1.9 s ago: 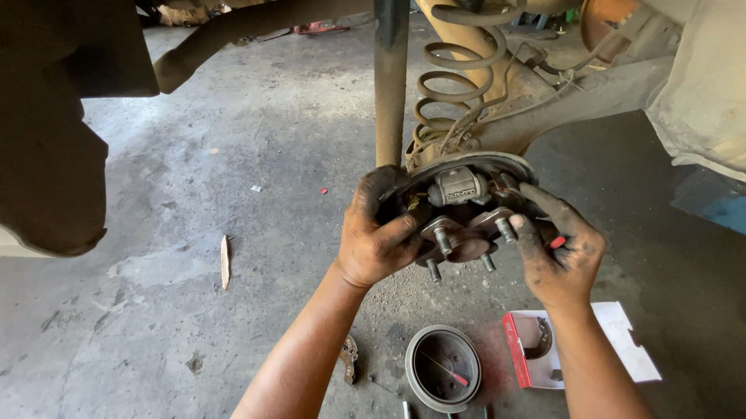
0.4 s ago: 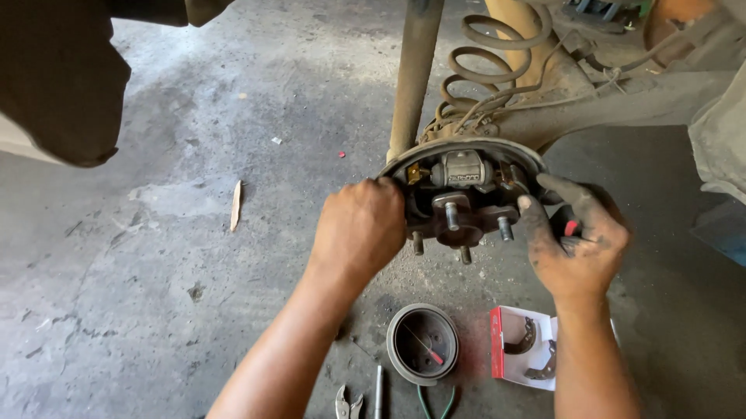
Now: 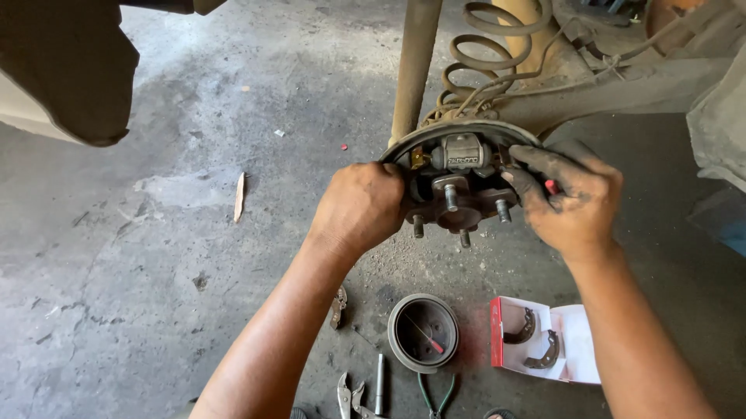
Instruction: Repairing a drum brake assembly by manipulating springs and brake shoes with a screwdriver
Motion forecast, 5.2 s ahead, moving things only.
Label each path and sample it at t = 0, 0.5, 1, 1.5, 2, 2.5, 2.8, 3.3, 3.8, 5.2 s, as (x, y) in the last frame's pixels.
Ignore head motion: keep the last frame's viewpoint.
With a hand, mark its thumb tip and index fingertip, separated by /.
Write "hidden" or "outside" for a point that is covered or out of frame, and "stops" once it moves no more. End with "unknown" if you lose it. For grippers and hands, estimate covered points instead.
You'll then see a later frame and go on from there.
red-handled flat screwdriver: (550, 186) (546, 192) (557, 204) (534, 210) (547, 212) (570, 231) (531, 251) (577, 242) (544, 245) (527, 317)
left hand: (395, 196)/(384, 192) (400, 200)/(393, 189) (395, 186)/(392, 185) (405, 194)/(391, 181) (407, 194)/(391, 181) (412, 200)/(387, 183) (402, 198)/(388, 185) (396, 203)/(385, 186) (392, 207)/(387, 192) (485, 322)/(481, 309)
right hand: (506, 170)/(516, 150) (510, 163)/(515, 151) (515, 179)/(522, 157) (524, 185)/(522, 165) (524, 173)/(528, 165) (529, 192)/(538, 189) (509, 214)/(518, 195) (546, 226)/(529, 204) (528, 247)/(531, 237) (522, 349)/(492, 347)

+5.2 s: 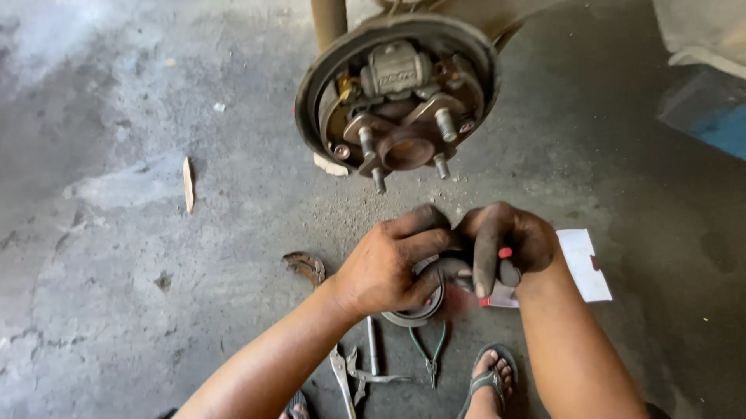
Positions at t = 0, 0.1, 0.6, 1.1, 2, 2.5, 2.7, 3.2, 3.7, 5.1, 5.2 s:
red-handled flat screwdriver: (505, 253) (493, 256) (457, 249) (415, 261) (406, 299) (426, 268) (441, 265) (407, 284) (369, 314) (342, 266) (383, 262)
rusty old brake shoe: (308, 271) (308, 271) (308, 271) (308, 271) (308, 271) (297, 252) (296, 259) (290, 273) (298, 287) stops
thin brake return spring: hidden hidden hidden hidden (348, 303) (348, 303) (348, 303) (348, 303) (348, 303) (269, 217) (285, 203)
left hand: (459, 267)/(453, 253) (465, 264)/(453, 251) (430, 257)/(435, 242) (382, 273)/(377, 259) (326, 298)/(312, 292) (320, 296)/(312, 297) (305, 301)/(301, 304) (291, 309)/(286, 309) (329, 360)/(324, 355) (256, 216)/(251, 221) (254, 197)/(250, 186)
right hand: (503, 291)/(470, 293) (486, 292)/(459, 295) (453, 283)/(432, 284) (405, 277)/(407, 275) (406, 304)/(405, 299) (418, 274)/(414, 272) (433, 271)/(431, 266) (401, 297)/(400, 291) (373, 321)/(370, 316) (328, 263)/(324, 255) (357, 251)/(356, 234)

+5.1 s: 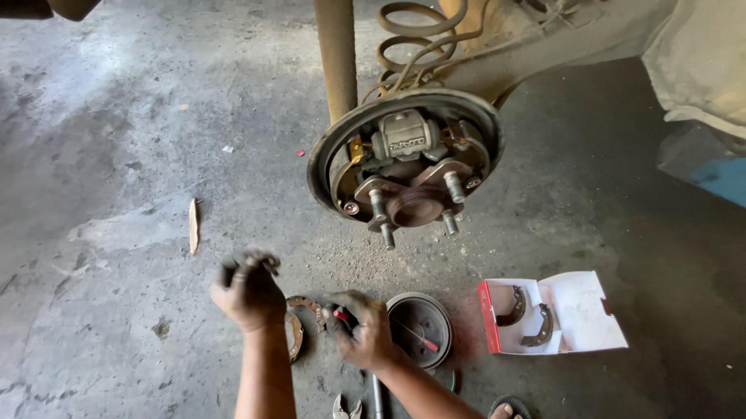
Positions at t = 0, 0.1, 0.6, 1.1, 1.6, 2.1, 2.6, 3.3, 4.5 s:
red-handled flat screwdriver: (340, 315) (382, 317) (588, 257) (549, 204) (548, 201) (568, 187) (588, 189) (516, 248) (448, 233)
thin brake return spring: (268, 263) (284, 256) (395, 209) (478, 173) (481, 171) (495, 173) (533, 151) (446, 199) (404, 194)
left hand: (255, 263)/(249, 268) (253, 255)/(250, 244) (435, 209)/(433, 178) (416, 211)/(409, 187) (416, 209)/(395, 195) (407, 210)/(385, 204) (413, 226)/(398, 185) (398, 220)/(385, 211) (373, 218)/(359, 199)
right hand: (326, 312)/(323, 304) (356, 306)/(354, 288) (538, 212)/(533, 206) (495, 180)/(496, 171) (496, 174)/(512, 163) (521, 166)/(521, 148) (534, 163)/(532, 147) (463, 216)/(462, 207) (432, 201)/(421, 181)

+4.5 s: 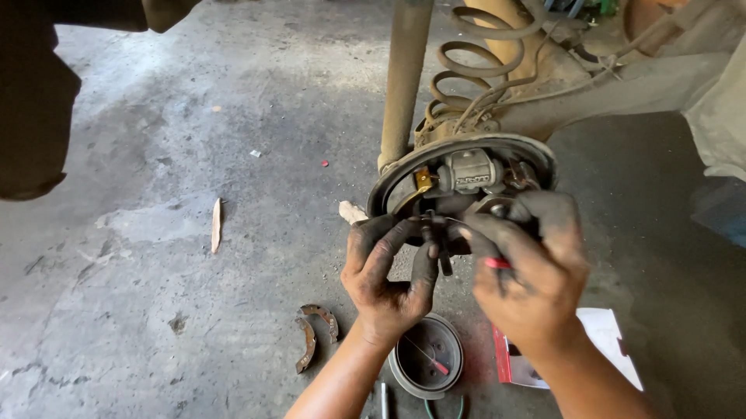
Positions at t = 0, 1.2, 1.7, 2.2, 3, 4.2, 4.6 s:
red-handled flat screwdriver: (495, 263) (404, 266) (423, 253) (619, 260) (437, 271) (430, 253) (429, 250)
thin brake return spring: (443, 220) (405, 221) hidden hidden hidden hidden hidden
left hand: (427, 243)/(415, 225) (395, 224)/(396, 219) (398, 211)/(408, 215) (387, 203)/(394, 218) (397, 211)/(405, 219) (402, 249)/(413, 239) (402, 243)/(426, 243)
right hand: (482, 232)/(474, 215) (411, 225)/(414, 229) (432, 229)/(436, 236) (615, 211)/(587, 224) (447, 288)/(438, 273) (416, 285)/(432, 283) (415, 283)/(423, 263)

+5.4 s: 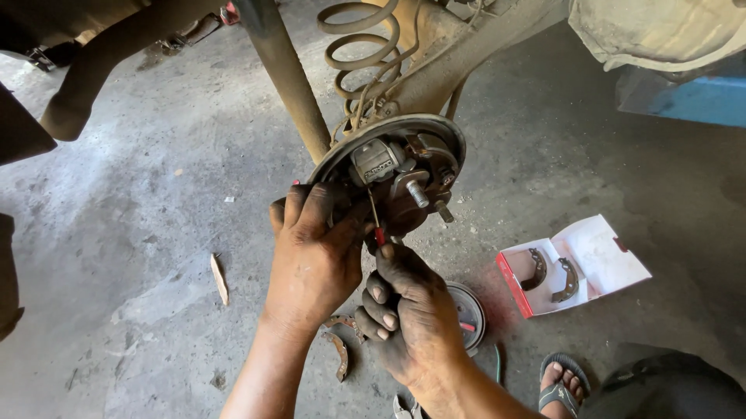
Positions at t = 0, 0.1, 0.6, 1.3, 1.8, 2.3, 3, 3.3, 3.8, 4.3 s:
red-handled flat screwdriver: (379, 230) (379, 231) (376, 232) (367, 230) (370, 227) (372, 230) (369, 229) (358, 224) (367, 227) (387, 221)
left hand: (364, 223)/(366, 212) (364, 224)/(364, 214) (359, 234)/(373, 206) (357, 237)/(369, 206) (349, 204)/(335, 157) (356, 203)/(363, 119) (353, 192)/(379, 121) (354, 197)/(378, 121) (356, 195)/(374, 127) (365, 196)/(377, 113)
right hand: (379, 252)/(379, 244) (373, 254)/(377, 252) (377, 254)/(367, 257) (367, 250)/(353, 263) (373, 249)/(359, 262) (375, 255)/(365, 268) (370, 258)/(357, 263) (346, 247)/(334, 255) (363, 256)/(355, 265) (401, 251)/(388, 250)

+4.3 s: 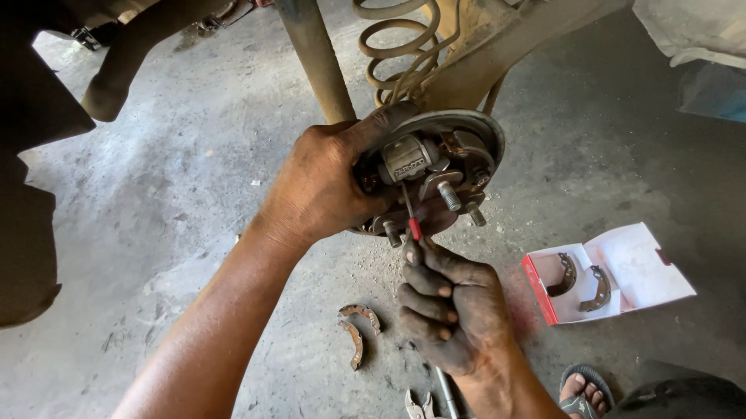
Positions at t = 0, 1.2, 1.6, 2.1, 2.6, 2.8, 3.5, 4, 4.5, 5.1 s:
red-handled flat screwdriver: (414, 223) (530, 246) (545, 237) (541, 234) (546, 233) (547, 233) (477, 291) (463, 368) hidden hidden
left hand: (392, 196)/(411, 108) (360, 221)/(338, 178) (363, 213)/(344, 183) (366, 209)/(353, 183) (367, 207)/(355, 196) (368, 203)/(355, 200) (355, 223)/(349, 199) (358, 225)/(351, 193) (354, 226)/(350, 199) (356, 225)/(351, 201)
right hand: (427, 255)/(413, 255) (532, 268)/(515, 262) (522, 250)/(519, 242) (520, 247)/(524, 247) (526, 246)/(530, 244) (526, 245)/(530, 243) (473, 300)/(471, 301) (466, 378)/(473, 372) (422, 369)/(421, 359) (427, 362)/(420, 348)

